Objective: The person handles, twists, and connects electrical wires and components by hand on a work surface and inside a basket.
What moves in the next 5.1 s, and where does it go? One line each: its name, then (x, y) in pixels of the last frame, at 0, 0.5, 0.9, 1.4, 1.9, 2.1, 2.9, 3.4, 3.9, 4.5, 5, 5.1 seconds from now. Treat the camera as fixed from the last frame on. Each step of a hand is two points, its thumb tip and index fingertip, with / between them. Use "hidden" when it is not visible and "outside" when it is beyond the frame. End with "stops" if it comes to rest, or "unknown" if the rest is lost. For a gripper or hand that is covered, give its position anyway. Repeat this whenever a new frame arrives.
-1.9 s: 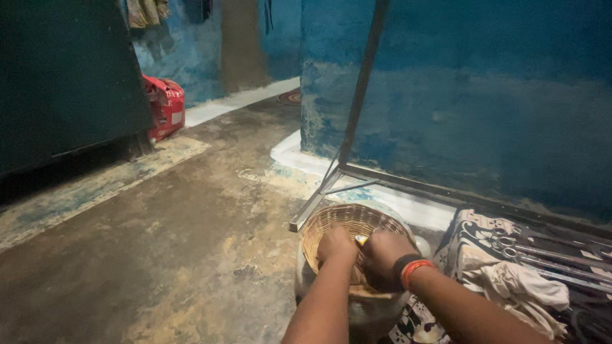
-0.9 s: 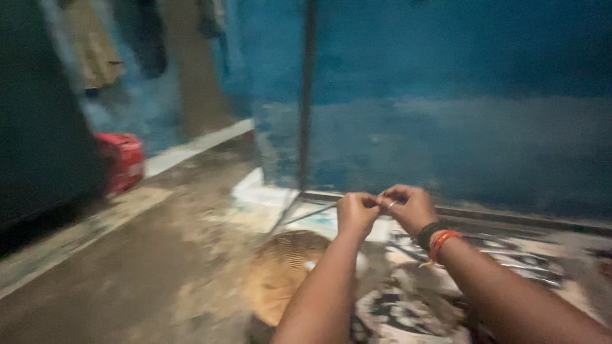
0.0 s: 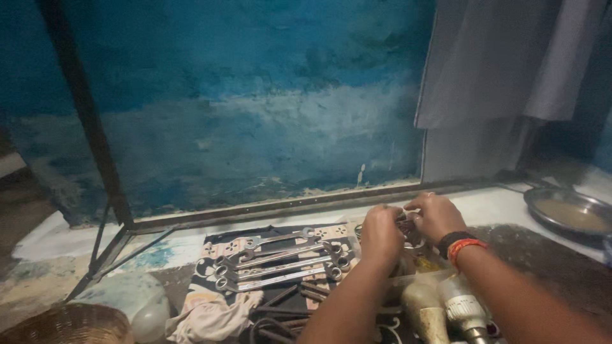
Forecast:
small metal nail: hidden hidden hidden (118, 304) (269, 225) (362, 211) hidden hidden hidden hidden hidden hidden
small metal nail: hidden hidden hidden hidden hidden hidden hidden hidden (111, 329) (233, 224) (399, 218) (401, 216)
left hand: (393, 225)/(400, 211) (232, 228)/(236, 220) (55, 330)/(66, 326) (107, 314)/(99, 321) (258, 230)/(257, 225) (351, 218)/(353, 212) (336, 205)/(337, 199) (108, 317)/(115, 302) outside/(97, 339) (229, 226)/(227, 221) (387, 218)/(390, 220) (386, 220)/(390, 217)
right hand: (414, 217)/(409, 207) (248, 218)/(247, 213) outside/(102, 330) (130, 302)/(135, 294) (280, 227)/(281, 221) (371, 215)/(372, 210) (344, 208)/(343, 198) (115, 320)/(112, 309) outside/(115, 333) (249, 230)/(242, 226) (410, 221)/(404, 221) (415, 227)/(411, 226)

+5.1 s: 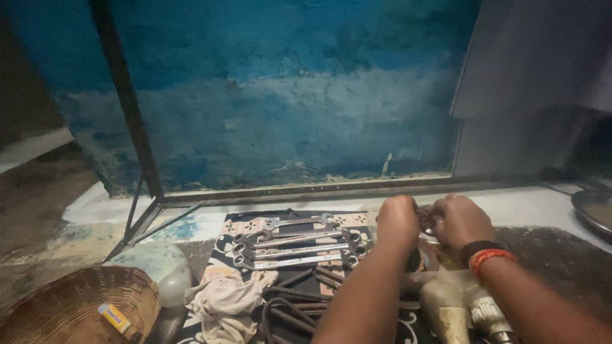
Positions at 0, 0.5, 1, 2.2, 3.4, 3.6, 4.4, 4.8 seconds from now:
thin dark metal nail: outside outside hidden hidden (136, 307) (131, 290) (427, 206) (430, 209)
left hand: (408, 213)/(413, 211) (350, 197)/(349, 189) (161, 299)/(155, 289) (143, 337)/(151, 319) (156, 315)/(158, 301) (158, 281)/(161, 272) (426, 221)/(422, 207) (429, 214)/(425, 209)
right hand: (439, 223)/(434, 221) (361, 194)/(361, 184) (147, 312)/(156, 297) outside/(151, 327) (151, 300)/(141, 300) (150, 265)/(139, 268) (436, 214)/(426, 206) (435, 219)/(426, 210)

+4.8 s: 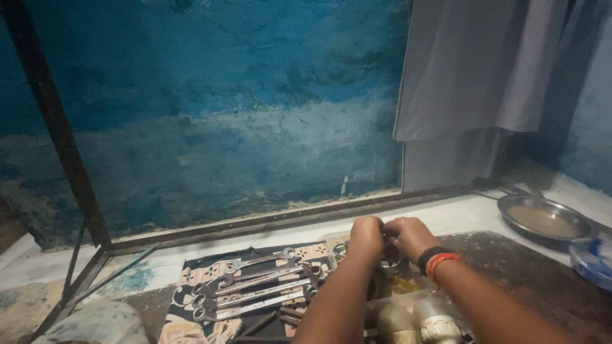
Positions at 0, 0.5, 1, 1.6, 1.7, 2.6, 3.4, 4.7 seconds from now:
short dark metal nail: hidden hidden hidden outside (116, 339) (383, 234) hidden hidden
left hand: (385, 235)/(381, 231) (337, 224)/(340, 216) (136, 343)/outside outside outside (368, 240)/(376, 233) (375, 248)/(360, 234) (362, 229)/(346, 230)
right hand: (391, 240)/(382, 232) (342, 229)/(338, 221) outside outside outside (393, 238)/(391, 234) (386, 238)/(389, 232) (377, 228)/(387, 221)

